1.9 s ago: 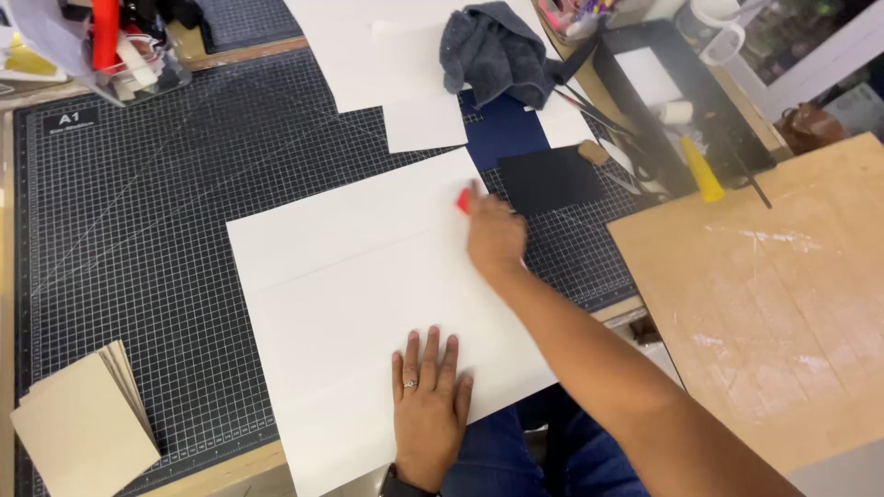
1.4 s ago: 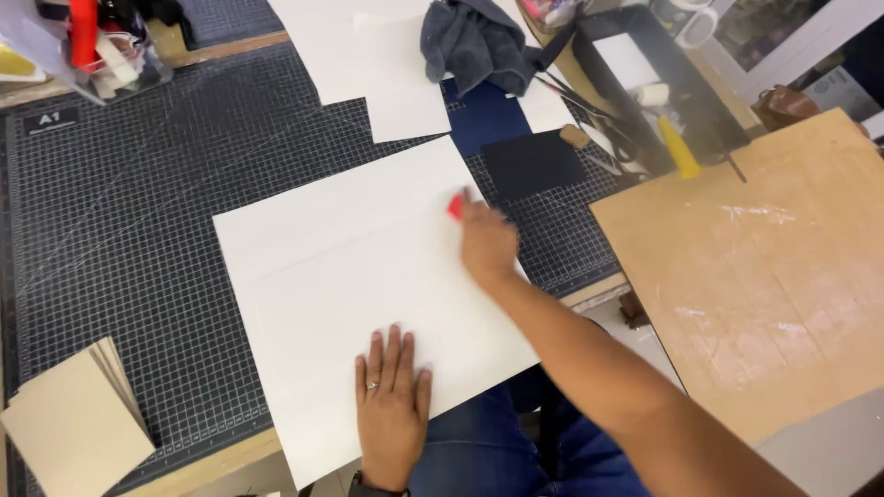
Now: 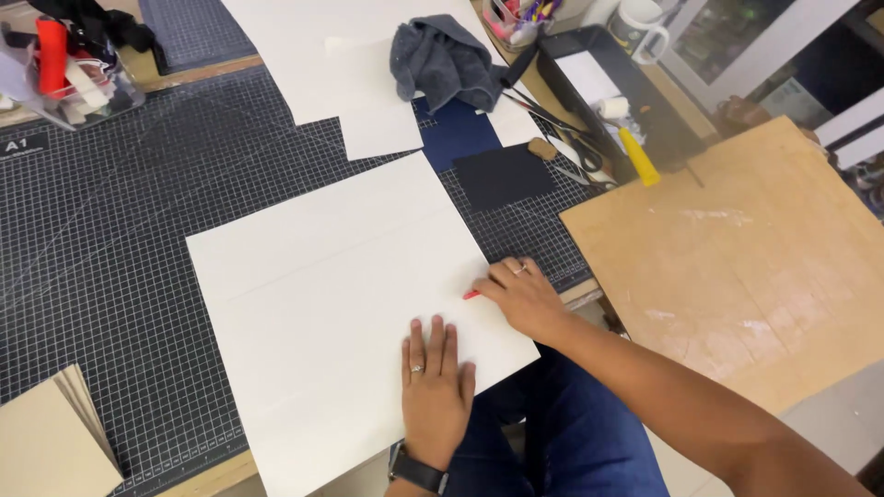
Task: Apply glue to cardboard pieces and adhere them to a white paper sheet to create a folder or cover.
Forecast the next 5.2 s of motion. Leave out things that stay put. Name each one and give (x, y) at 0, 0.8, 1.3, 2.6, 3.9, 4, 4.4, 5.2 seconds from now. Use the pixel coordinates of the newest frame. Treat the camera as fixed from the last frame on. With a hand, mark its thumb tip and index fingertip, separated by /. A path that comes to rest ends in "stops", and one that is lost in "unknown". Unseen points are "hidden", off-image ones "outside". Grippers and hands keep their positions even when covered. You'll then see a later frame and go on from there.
red plastic squeegee: (474, 294) (319, 283) (312, 273) (290, 302) (414, 269) (499, 234) (553, 232) (553, 232)
white sheet with three cardboard panels: (352, 318) (366, 308) (363, 305) (366, 302) (373, 306) (381, 297) (387, 293) (395, 344)
left hand: (470, 362)/(452, 326) (379, 423)/(350, 390) (364, 429)/(341, 395) (360, 433)/(338, 396) (349, 431)/(327, 400) (326, 406)/(296, 383) (326, 391)/(272, 370) (272, 485)/(253, 494)
right hand: (497, 290)/(475, 288) (341, 280)/(317, 277) (340, 271)/(312, 269) (310, 303)/(280, 301) (416, 286)/(404, 259) (496, 250)/(493, 223) (498, 261)/(494, 231) (496, 332)/(488, 283)

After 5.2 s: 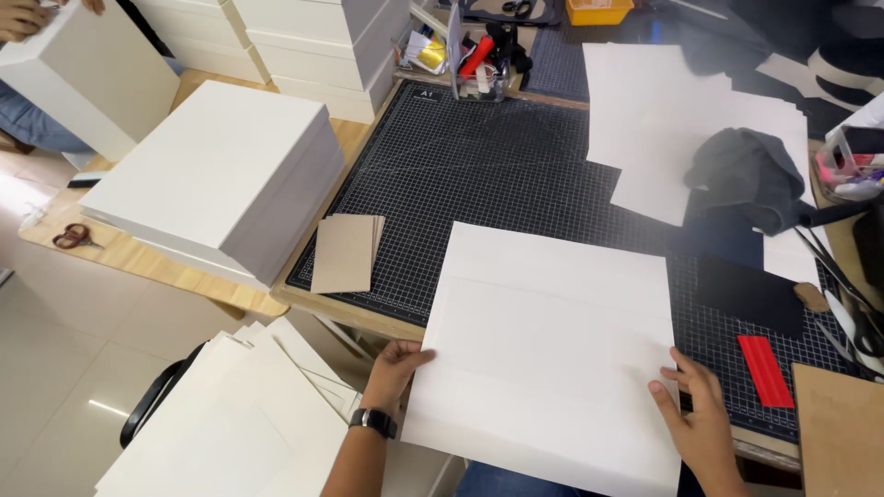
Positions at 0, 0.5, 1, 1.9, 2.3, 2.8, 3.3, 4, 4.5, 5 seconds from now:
white sheet with three cardboard panels: (550, 348) (535, 334) (457, 15) (442, 159) stops
white sheet with one cardboard square: (228, 428) (228, 428) (228, 428) (228, 428) (228, 428) (228, 428) (228, 428) (201, 449) (317, 397) (486, 321)
left hand: (434, 354)/(420, 350) (451, 314)/(448, 304) (430, 4)/outside (539, 234)/(530, 210) (271, 334)/(254, 324) outside/(317, 459) (333, 482)/(324, 443) (276, 464)/(279, 454) unknown
right hand: (655, 390)/(674, 351) (717, 370)/(726, 351) (702, 368)/(711, 348) (692, 368)/(696, 352) (688, 370)/(696, 355) (672, 364)/(680, 351) (652, 368)/(665, 354) (656, 368)/(668, 354) (495, 404)/(498, 369) (582, 409)/(576, 387)

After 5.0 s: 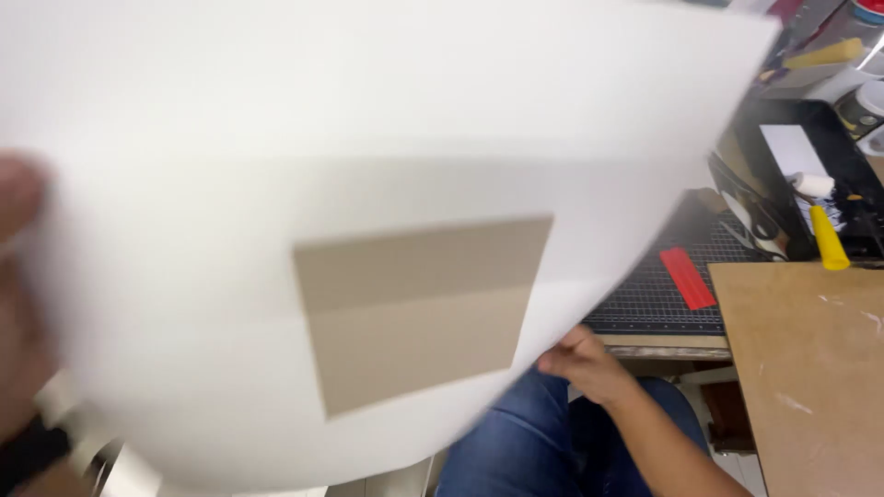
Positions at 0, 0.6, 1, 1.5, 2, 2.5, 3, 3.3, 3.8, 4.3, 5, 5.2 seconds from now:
white sheet with one cardboard square: (421, 306) (509, 247) (512, 250) (513, 251) (514, 252) (514, 251) (514, 249) stops
tan cardboard rectangle: (256, 272) (256, 272) (244, 269) (241, 256) (246, 272) (245, 282) (244, 292) (227, 302) (205, 312) (339, 312) (710, 389) (801, 425)
tan cardboard rectangle: hidden hidden hidden hidden hidden hidden hidden (252, 283) (225, 290) (362, 268) (789, 358) outside
left hand: (82, 172)/(43, 188) (319, 244)/(269, 232) (283, 287)/(206, 271) (280, 270)/(218, 264) (289, 302)/(200, 278) (285, 321)/(198, 291) (283, 328)/(194, 298) (264, 318)/(180, 310) (242, 319)/(177, 327) (385, 356)/(305, 299) (732, 467)/(675, 338) (808, 489)/(766, 365)
right hand: (537, 364)/(527, 344) (630, 305)/(636, 302) (631, 309)/(634, 310) (634, 318)/(645, 316) (642, 319)/(649, 318) (643, 321)/(651, 318) (646, 323)/(652, 318) (651, 322)/(658, 317) (583, 322)/(603, 293) (465, 331)/(456, 295) (820, 387)/(819, 387) outside

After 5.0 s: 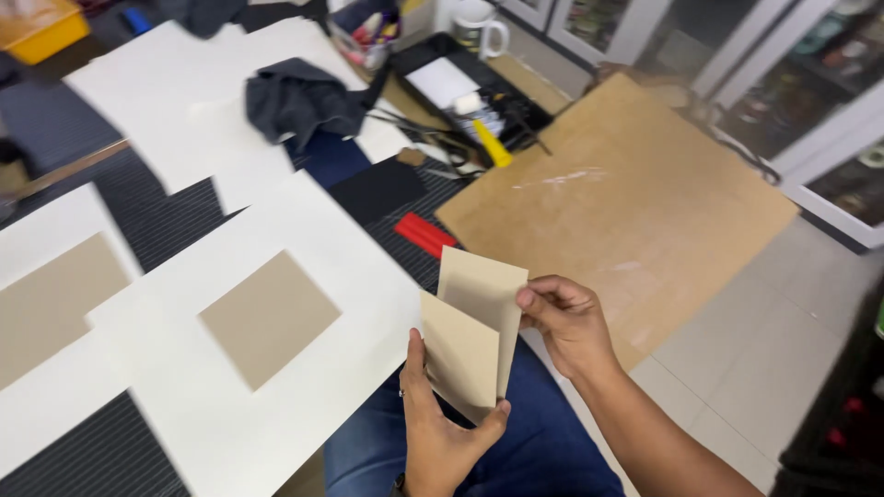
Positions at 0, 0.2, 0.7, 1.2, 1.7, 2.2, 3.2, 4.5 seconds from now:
tan cardboard rectangle: (459, 355) (531, 332) (582, 325) (607, 296) (546, 241) (540, 230) stops
tan cardboard rectangle: (486, 293) (558, 276) (617, 287) (641, 252) (620, 224) (606, 213) (598, 200) (598, 200)
glue roller with yellow handle: (482, 131) (482, 131) (482, 131) (482, 131) (482, 131) (482, 131) (482, 131) (455, 96)
left hand: (505, 407)/(407, 336) (557, 378)/(477, 308) (612, 381)/(547, 299) (634, 352)/(567, 274) (516, 249)/(488, 215) (510, 239)/(499, 215) (501, 212)/(505, 196) (497, 193)/(503, 160)
right hand: (522, 295)/(523, 294) (591, 288)/(596, 291) (674, 305)/(665, 311) (642, 298)/(642, 273) (644, 221)/(648, 218) (630, 213)/(636, 204) (527, 149)/(529, 137) (465, 103)/(458, 92)

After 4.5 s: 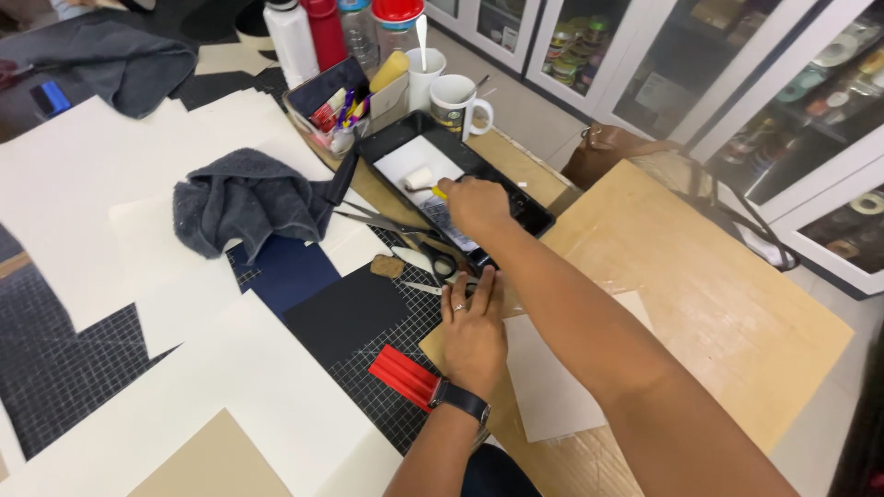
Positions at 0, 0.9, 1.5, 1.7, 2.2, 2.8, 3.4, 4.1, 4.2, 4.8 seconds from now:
glue roller with yellow handle: (438, 191) (465, 188) (488, 214) (478, 183) (622, 357) (603, 357) (664, 432) (653, 325) (665, 356) (709, 424)
left hand: (494, 316)/(500, 277) (495, 314)/(499, 276) (502, 322)/(505, 287) (531, 384)/(530, 350) (543, 481)/(534, 480) (561, 483)/(551, 468) (536, 451)/(535, 445) stops
right hand: (450, 203)/(442, 188) (475, 195)/(474, 190) (497, 209)/(498, 196) (497, 192)/(485, 178) (640, 393)/(636, 358) (631, 395)/(618, 359) (714, 464)/(687, 446) (682, 356)/(670, 344) (696, 389)/(684, 371) (757, 455)/(728, 437)

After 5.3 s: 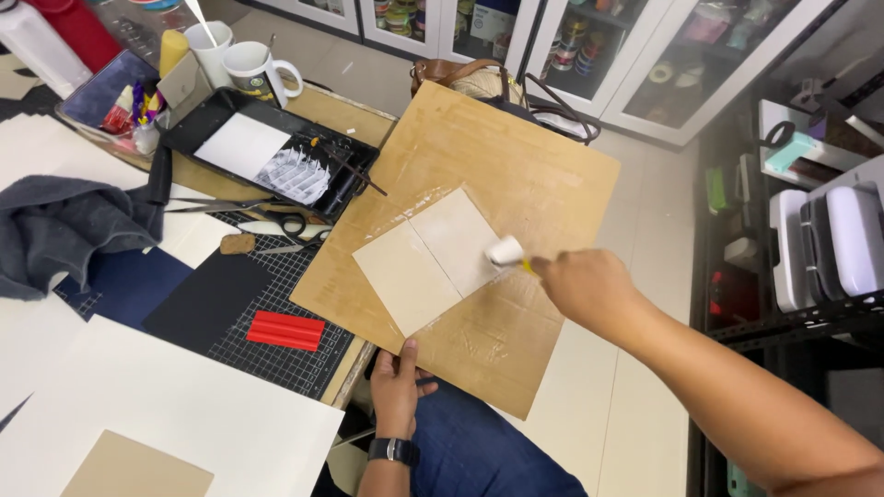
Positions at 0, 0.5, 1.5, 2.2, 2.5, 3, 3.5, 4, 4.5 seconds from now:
glue roller with yellow handle: (526, 264) (507, 252) (500, 295) (434, 262) (456, 311) (445, 316) (432, 321) (323, 180) (325, 186)
left hand: (412, 340)/(413, 337) (411, 338)/(412, 335) (411, 339)/(411, 336) (413, 350)/(413, 351) (413, 351)/(415, 352) (412, 351)/(415, 353) stops
right hand: (559, 273)/(554, 276) (532, 271)/(521, 253) (519, 312)/(510, 292) (450, 278)/(453, 273) (480, 330)/(472, 320) (472, 331)/(462, 320) (460, 338)/(451, 326) (336, 187)/(333, 175) (336, 191)/(336, 182)

